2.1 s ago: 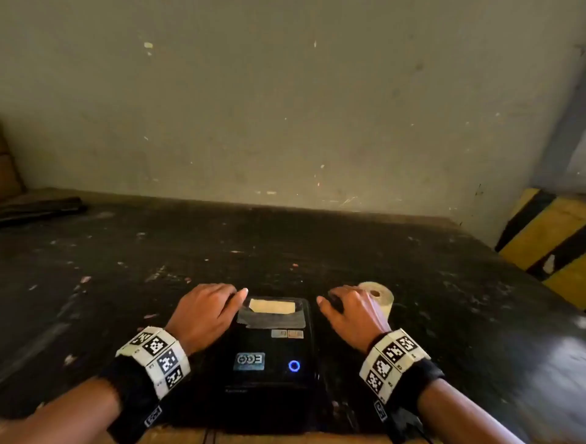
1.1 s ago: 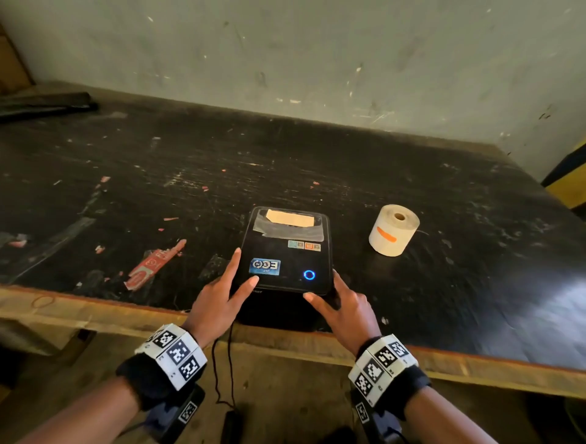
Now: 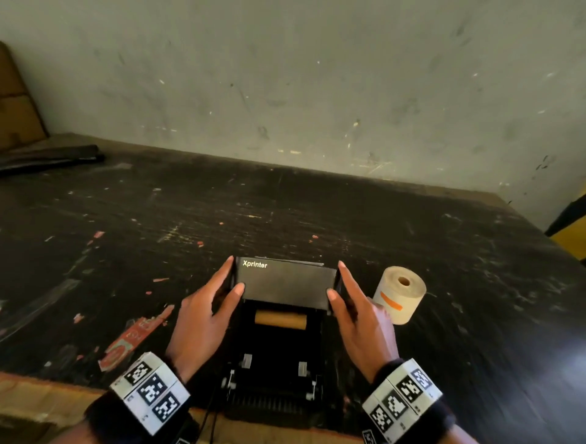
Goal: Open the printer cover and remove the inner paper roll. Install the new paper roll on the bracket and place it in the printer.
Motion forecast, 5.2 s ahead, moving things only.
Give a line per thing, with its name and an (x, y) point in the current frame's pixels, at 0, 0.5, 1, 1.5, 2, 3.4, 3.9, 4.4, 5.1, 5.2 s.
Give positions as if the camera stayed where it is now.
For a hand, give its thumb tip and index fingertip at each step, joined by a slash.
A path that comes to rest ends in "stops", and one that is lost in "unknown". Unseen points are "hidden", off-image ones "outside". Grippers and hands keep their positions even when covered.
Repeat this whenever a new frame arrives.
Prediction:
black printer cover: (285, 279) (291, 238) (293, 245) stops
brown cardboard core: (280, 320) (280, 320) (280, 320) (290, 286) (348, 303) (430, 360) (391, 347) (406, 362) (408, 367) (408, 367)
white paper roll: (399, 295) (399, 295) (399, 295) (399, 295) (399, 295) (399, 295) (399, 295) (399, 295) (414, 295) (426, 298)
black roll spindle: hidden hidden (282, 314) (292, 284) (362, 303) (445, 360) (453, 375) (444, 385) hidden hidden
black plastic roll guide: hidden hidden hidden (263, 273) (323, 284) (413, 351) hidden hidden hidden hidden
orange tape strip: (391, 301) (391, 301) (391, 301) (391, 301) (391, 301) (391, 301) (391, 301) (391, 301) (412, 303) (427, 305)
left hand: (244, 288)/(234, 253) (261, 260)/(253, 224) (252, 322)/(255, 281) (252, 308)/(265, 265) (323, 298)/(328, 266) (444, 359)/(422, 340) (388, 352)/(385, 333) (404, 358)/(397, 331) (404, 309)/(398, 277) (418, 310)/(414, 278)
right hand: (333, 296)/(345, 259) (331, 271)/(332, 236) (317, 329)/(319, 283) (317, 324)/(320, 278) (367, 328)/(373, 293) (451, 373)/(444, 351) (482, 384)/(473, 366) (466, 378)/(455, 356) (427, 305)/(422, 267) (446, 312)/(441, 272)

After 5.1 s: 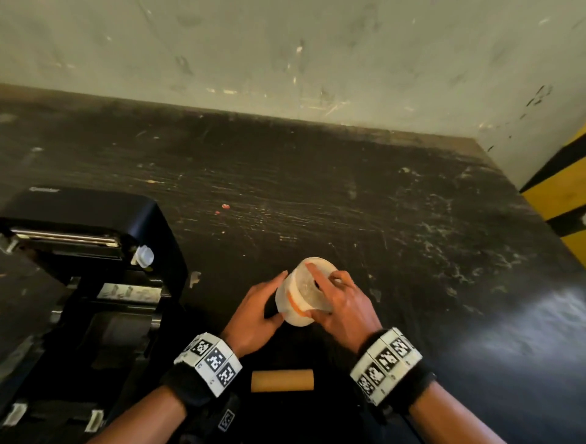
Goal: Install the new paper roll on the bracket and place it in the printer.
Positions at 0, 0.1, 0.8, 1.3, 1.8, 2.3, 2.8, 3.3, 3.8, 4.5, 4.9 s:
white paper roll: (305, 291) (319, 295) (311, 320) stops
orange tape strip: (296, 305) (314, 308) (320, 330) (320, 330) (358, 367) (396, 412) (383, 397) (389, 398) (389, 396) (378, 402) (390, 402)
left hand: (285, 312)/(285, 268) (302, 313)/(305, 270) (303, 331)/(310, 293) (303, 332)/(309, 293) (303, 324)/(309, 287) (302, 325)/(309, 288) (302, 330)/(310, 290) stops
right hand: (307, 310)/(308, 258) (329, 319)/(329, 266) (330, 339)/(335, 295) (322, 318)/(323, 316) (354, 354)/(354, 352) (395, 408)/(389, 398) (383, 400)/(380, 376) (388, 413)/(390, 387) (399, 390)/(387, 387) (388, 396)/(382, 387) (395, 395)/(395, 392)

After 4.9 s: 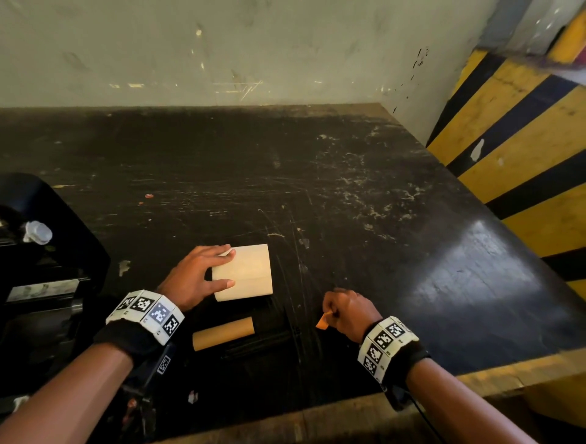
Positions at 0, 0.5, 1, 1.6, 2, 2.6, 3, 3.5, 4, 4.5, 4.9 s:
black roll spindle: (261, 342) (264, 341) (283, 341) (306, 282) (301, 287) (279, 271) (272, 265) (257, 265) (248, 268) stops
black plastic roll guide: hidden hidden hidden hidden hidden hidden hidden hidden (180, 311) (188, 316) (196, 274)
left hand: (232, 281)/(234, 247) (232, 282)/(235, 248) (226, 285)/(239, 252) (226, 286)/(240, 250) (228, 282)/(239, 247) (228, 280)/(238, 246) (234, 276)/(237, 243) (234, 277)/(236, 246) (184, 314)/(177, 295) (182, 327)/(168, 310) (190, 290)/(190, 281)
right hand: (327, 315)/(326, 313) (281, 327)/(290, 309) (311, 334)/(315, 327) (331, 290)/(339, 289) (322, 303)/(328, 305) (291, 270)/(294, 266) (276, 269)/(269, 265) (257, 259)/(257, 241) stops

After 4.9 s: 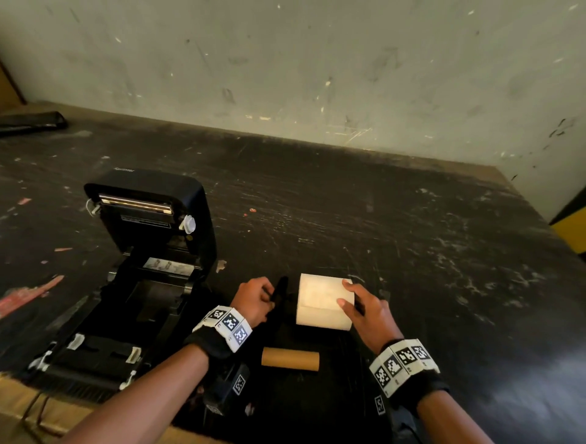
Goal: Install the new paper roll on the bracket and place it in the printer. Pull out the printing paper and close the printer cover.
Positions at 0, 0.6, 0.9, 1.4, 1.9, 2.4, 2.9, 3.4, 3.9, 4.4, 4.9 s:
white paper roll: (325, 301) (325, 300) (324, 300) (325, 300) (325, 299) (324, 303) (240, 288) (100, 282) (111, 284) (119, 291) (124, 298)
black plastic roll guide: (279, 293) (289, 291) (295, 294) (296, 294) (296, 292) (294, 297) (199, 281) (58, 276) hidden hidden hidden
left hand: (270, 305)/(274, 297) (286, 305)/(289, 293) (291, 307)/(295, 299) (290, 289)/(298, 272) (309, 291)/(307, 267) (308, 297)/(304, 268) (218, 280)/(220, 240) (72, 281)/(86, 243) (87, 284)/(100, 253) (96, 292)/(109, 258) (99, 299)/(114, 268)
right hand: (341, 301)/(344, 282) (338, 298)/(341, 279) (338, 297)/(341, 279) (339, 296)/(343, 276) (340, 297)/(345, 276) (337, 306)/(344, 282) (256, 299)/(275, 258) (115, 287)/(143, 250) (124, 283)/(147, 256) (134, 295)/(156, 268) (141, 305)/(158, 279)

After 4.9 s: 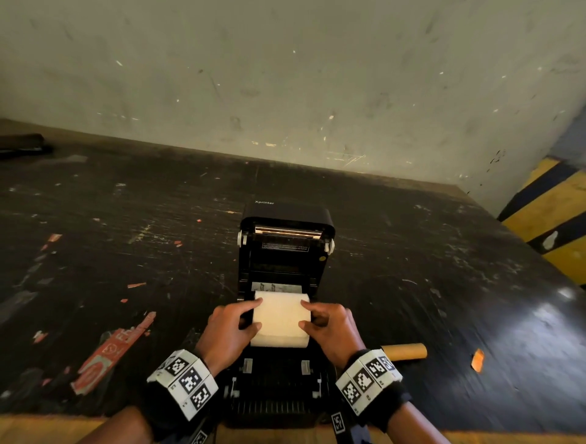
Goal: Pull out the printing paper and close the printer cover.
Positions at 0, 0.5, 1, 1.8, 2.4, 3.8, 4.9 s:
left hand: (262, 322)/(262, 293) (255, 335)/(264, 307) (258, 348)/(264, 311) (252, 349)/(262, 333) (255, 345)/(254, 339) (273, 358)/(257, 331) (258, 349)/(260, 342)
right hand: (300, 322)/(302, 298) (305, 341)/(302, 312) (308, 346)/(304, 318) (306, 348)/(311, 339) (302, 352)/(310, 335) (299, 352)/(308, 332) (298, 352)/(297, 348)

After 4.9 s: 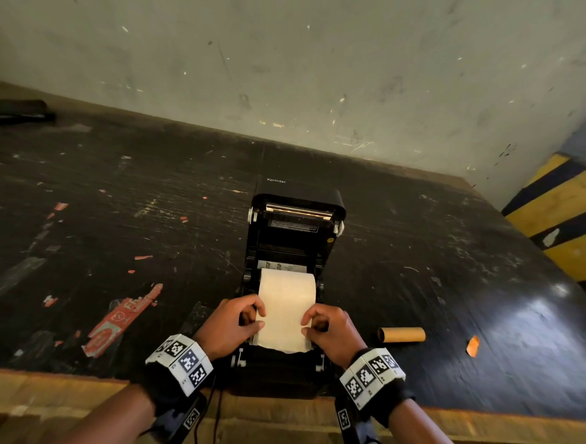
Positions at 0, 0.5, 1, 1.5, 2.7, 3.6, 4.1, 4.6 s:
black printer cover: (297, 220) (297, 220) (297, 220) (297, 220) (297, 220) (295, 214) (299, 259) (292, 298)
left hand: (265, 323)/(266, 316) (260, 326)/(271, 319) (258, 321)/(268, 317) (279, 360)/(282, 342) (257, 427)/(262, 429) (267, 198)/(265, 178) (262, 255)/(256, 226) (250, 348)/(255, 291)
right hand: (303, 328)/(302, 324) (304, 326)/(299, 317) (306, 330)/(296, 327) (298, 367)/(293, 351) (298, 419)/(289, 418) (327, 205)/(333, 194) (338, 269)/(351, 247) (321, 347)/(335, 296)

